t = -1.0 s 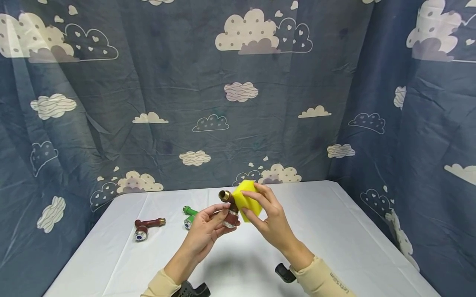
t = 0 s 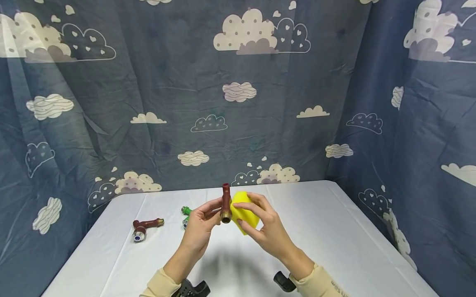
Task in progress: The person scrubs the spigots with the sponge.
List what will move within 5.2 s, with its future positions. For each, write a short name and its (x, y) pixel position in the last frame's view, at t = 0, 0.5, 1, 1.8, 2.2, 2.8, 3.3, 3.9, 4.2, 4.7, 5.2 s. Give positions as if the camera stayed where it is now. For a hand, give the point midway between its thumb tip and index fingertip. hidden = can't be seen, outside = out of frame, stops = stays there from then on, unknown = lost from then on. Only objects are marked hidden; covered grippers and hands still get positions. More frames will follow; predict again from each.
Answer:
yellow sponge: (244, 211) (242, 209) (242, 211) (241, 211) (243, 219) (244, 226) (245, 213) (243, 208) (243, 205) (245, 208) (244, 215)
dark red spigot: (226, 203) (222, 212) (221, 217) (217, 219) (221, 224) (218, 228) (224, 217) (222, 207) (222, 214) (222, 220) (224, 228)
left hand: (234, 204) (233, 207) (233, 214) (233, 219) (233, 226) (227, 226) (229, 215) (229, 209) (233, 212) (239, 219) (239, 225)
right hand: (243, 213) (242, 216) (243, 219) (242, 219) (243, 219) (245, 217) (253, 203) (249, 204) (245, 211) (244, 214) (244, 215)

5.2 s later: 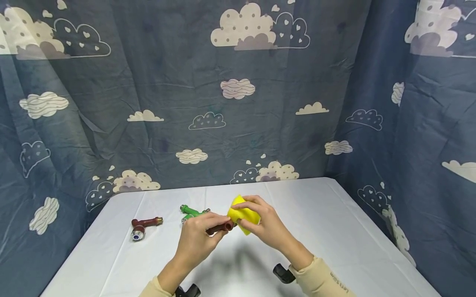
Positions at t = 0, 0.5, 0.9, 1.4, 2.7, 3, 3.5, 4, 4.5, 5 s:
yellow sponge: (242, 214) (245, 218) (250, 223) (256, 222) (245, 214) (245, 217) (251, 213) (248, 209) (244, 213) (238, 220)
dark red spigot: (223, 227) (236, 233) (235, 233) (232, 225) (223, 222) (227, 224) (226, 218) (223, 207) (218, 201) (219, 201)
left hand: (238, 224) (242, 230) (241, 232) (239, 225) (238, 221) (238, 226) (234, 217) (231, 208) (225, 201) (228, 200)
right hand: (243, 214) (247, 214) (252, 214) (262, 211) (246, 216) (247, 212) (256, 202) (257, 197) (253, 203) (242, 216)

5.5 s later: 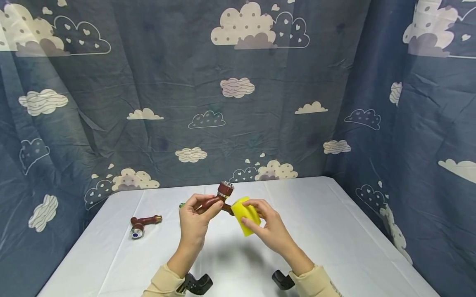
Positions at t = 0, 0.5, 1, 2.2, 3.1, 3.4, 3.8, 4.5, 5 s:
yellow sponge: (245, 215) (255, 206) (259, 202) (268, 215) (282, 211) (283, 211) (283, 210) (279, 210) (274, 205)
dark red spigot: (221, 200) (229, 206) (235, 213) (250, 200) (268, 217) (270, 218) (270, 219) (268, 223) (268, 223)
left hand: (226, 199) (232, 198) (237, 201) (243, 200) (264, 215) (267, 218) (270, 221) (257, 213) (226, 193)
right hand: (249, 210) (261, 199) (265, 195) (272, 207) (286, 204) (288, 204) (288, 203) (283, 202) (279, 197)

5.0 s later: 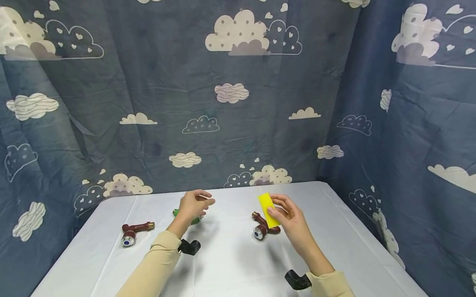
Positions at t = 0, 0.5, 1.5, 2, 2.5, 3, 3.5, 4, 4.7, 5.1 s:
yellow sponge: (269, 210) (263, 211) (262, 213) (261, 214) (261, 215) (260, 220) (253, 230) (242, 239) (238, 236) (244, 230)
green spigot: (193, 220) (193, 220) (193, 220) (190, 218) (190, 218) (192, 212) (207, 221) (226, 227) (224, 250) (213, 250)
left hand: (220, 198) (199, 202) (192, 218) (193, 221) (192, 220) (193, 216) (203, 219) (224, 226) (231, 230) (228, 234)
right hand: (274, 202) (269, 201) (266, 204) (266, 204) (266, 204) (264, 210) (256, 220) (243, 241) (241, 241) (246, 231)

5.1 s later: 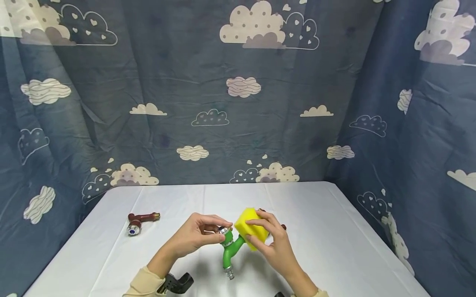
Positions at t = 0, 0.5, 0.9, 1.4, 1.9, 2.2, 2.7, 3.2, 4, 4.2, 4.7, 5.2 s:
green spigot: (231, 247) (234, 239) (241, 231) (242, 226) (231, 214) (228, 211) (230, 212) (229, 215) (231, 242) stops
left hand: (235, 230) (232, 224) (236, 221) (235, 218) (224, 213) (223, 213) (226, 213) (227, 210) (235, 224) (235, 228) (231, 231) (229, 227)
right hand: (253, 228) (269, 212) (265, 216) (264, 219) (262, 217) (265, 217) (260, 223) (253, 234) (249, 240) (254, 235) (256, 230) (262, 220)

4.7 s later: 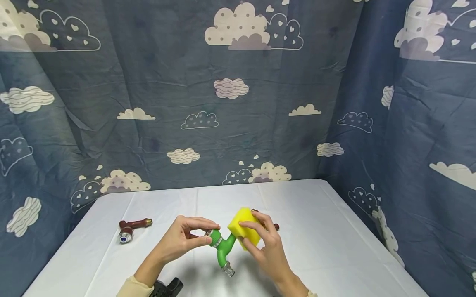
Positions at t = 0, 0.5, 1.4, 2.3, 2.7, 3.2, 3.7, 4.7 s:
yellow sponge: (245, 227) (247, 229) (244, 235) (240, 240) (242, 236) (244, 234) (231, 242) (241, 231)
green spigot: (224, 247) (223, 244) (232, 232) (224, 218) (220, 214) (219, 214) (216, 226) (226, 235)
left hand: (222, 232) (220, 229) (225, 226) (216, 217) (214, 214) (215, 213) (215, 216) (237, 226)
right hand: (248, 230) (253, 220) (252, 219) (252, 222) (254, 220) (249, 223) (234, 244) (245, 235)

